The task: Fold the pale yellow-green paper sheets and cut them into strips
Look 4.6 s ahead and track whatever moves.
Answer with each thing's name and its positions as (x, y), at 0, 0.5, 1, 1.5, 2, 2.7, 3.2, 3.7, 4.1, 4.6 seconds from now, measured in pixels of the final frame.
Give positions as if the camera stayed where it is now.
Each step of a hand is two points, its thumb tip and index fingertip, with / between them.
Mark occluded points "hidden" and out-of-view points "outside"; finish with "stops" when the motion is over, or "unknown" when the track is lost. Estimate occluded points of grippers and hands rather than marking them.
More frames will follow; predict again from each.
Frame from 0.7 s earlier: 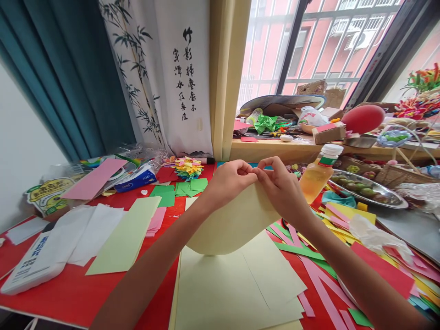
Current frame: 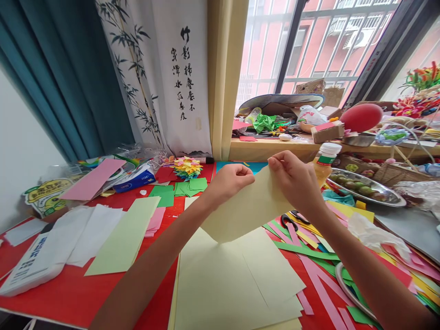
folded pale yellow-green paper sheet: (246, 205) (267, 195) (280, 187) (292, 181) (306, 167) (210, 221) (209, 230) stops
left hand: (255, 179)/(252, 183) (256, 182)/(254, 185) (253, 181)/(252, 184) (247, 181)/(244, 183) (217, 169)/(218, 172) (233, 191)/(233, 195) (235, 195)/(235, 196) (235, 198)/(234, 199) (237, 198)/(235, 201) (239, 200)/(232, 203)
right hand: (272, 161)/(273, 168) (299, 149)/(298, 155) (323, 142)/(320, 145) (339, 140)/(337, 140) (352, 135)/(347, 137) (239, 192)/(236, 200) (236, 199)/(235, 207) stops

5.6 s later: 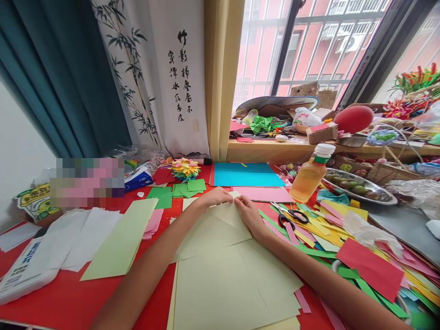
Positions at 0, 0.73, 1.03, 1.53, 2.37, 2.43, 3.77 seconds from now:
folded pale yellow-green paper sheet: (212, 231) (219, 226) (224, 219) (230, 215) (222, 217) (217, 219) (227, 210)
left hand: (234, 202)/(224, 200) (230, 202)/(221, 201) (224, 200)/(219, 200) (212, 200)/(208, 200) (208, 188)/(209, 189) (218, 191)/(219, 192) (202, 192)/(199, 194)
right hand: (237, 199)/(235, 204) (243, 197)/(241, 202) (249, 192)/(247, 197) (254, 193)/(251, 197) (247, 191)/(244, 195) (244, 193)/(240, 197) (256, 190)/(253, 195)

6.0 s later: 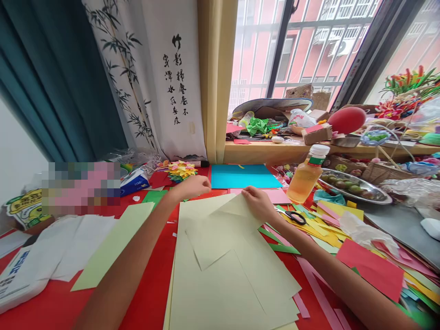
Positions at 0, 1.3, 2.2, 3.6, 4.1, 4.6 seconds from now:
folded pale yellow-green paper sheet: (221, 229) (235, 214) (215, 230) (251, 245) (251, 245) (209, 230)
left hand: (209, 191)/(208, 192) (219, 199)/(211, 200) (231, 199)/(226, 202) (225, 197)/(231, 196) (227, 204)/(226, 203) (228, 197)/(228, 191)
right hand: (245, 191)/(244, 196) (260, 183)/(258, 189) (237, 193)/(235, 198) (241, 192)/(241, 202) (241, 190)/(238, 197) (235, 197)/(235, 201)

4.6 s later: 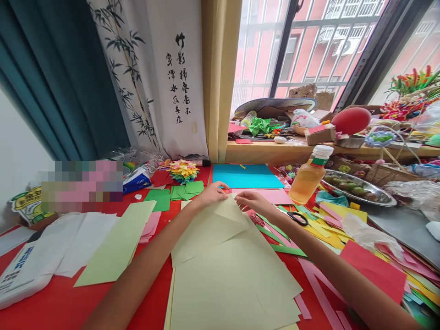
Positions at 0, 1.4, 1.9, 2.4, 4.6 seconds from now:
folded pale yellow-green paper sheet: (210, 229) (215, 230) (230, 218) (238, 214) (233, 212)
left hand: (230, 197)/(230, 191) (234, 201)/(227, 204) (222, 202)/(217, 203) (203, 203)/(199, 204) (204, 197)/(202, 196)
right hand: (237, 197)/(237, 201) (239, 195)/(240, 203) (254, 187)/(254, 195) (261, 188)/(262, 195) (255, 185)/(258, 193)

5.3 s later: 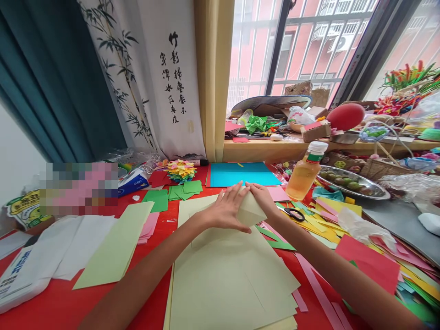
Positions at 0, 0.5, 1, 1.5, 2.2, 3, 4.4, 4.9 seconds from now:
folded pale yellow-green paper sheet: (230, 220) (231, 220) (230, 222) (229, 222) (227, 221) (215, 217) (216, 173) (210, 240)
right hand: (246, 182)/(249, 191) (245, 182)/(247, 190) (245, 185)/(246, 191) (245, 186)/(246, 193) (244, 184)/(241, 190) (238, 187)/(233, 185) (265, 170)/(257, 166) (250, 188)/(241, 195)

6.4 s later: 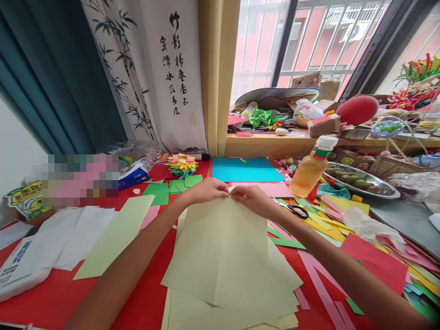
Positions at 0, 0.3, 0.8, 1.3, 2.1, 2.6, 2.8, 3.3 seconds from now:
folded pale yellow-green paper sheet: (221, 247) (222, 248) (227, 239) (230, 207) (207, 171) (208, 188) (205, 222) (209, 229)
left hand: (229, 195)/(229, 199) (229, 193)/(230, 196) (222, 176)/(225, 178) (233, 178)/(229, 167) (198, 152)/(199, 151) (204, 160)/(205, 163) (201, 192)/(203, 190) (198, 205)/(198, 193)
right hand: (235, 196)/(231, 200) (236, 195)/(231, 199) (245, 180)/(244, 188) (258, 165)/(253, 170) (239, 218)/(254, 213) (242, 211)/(252, 213) (243, 207)/(245, 202) (239, 213)/(243, 206)

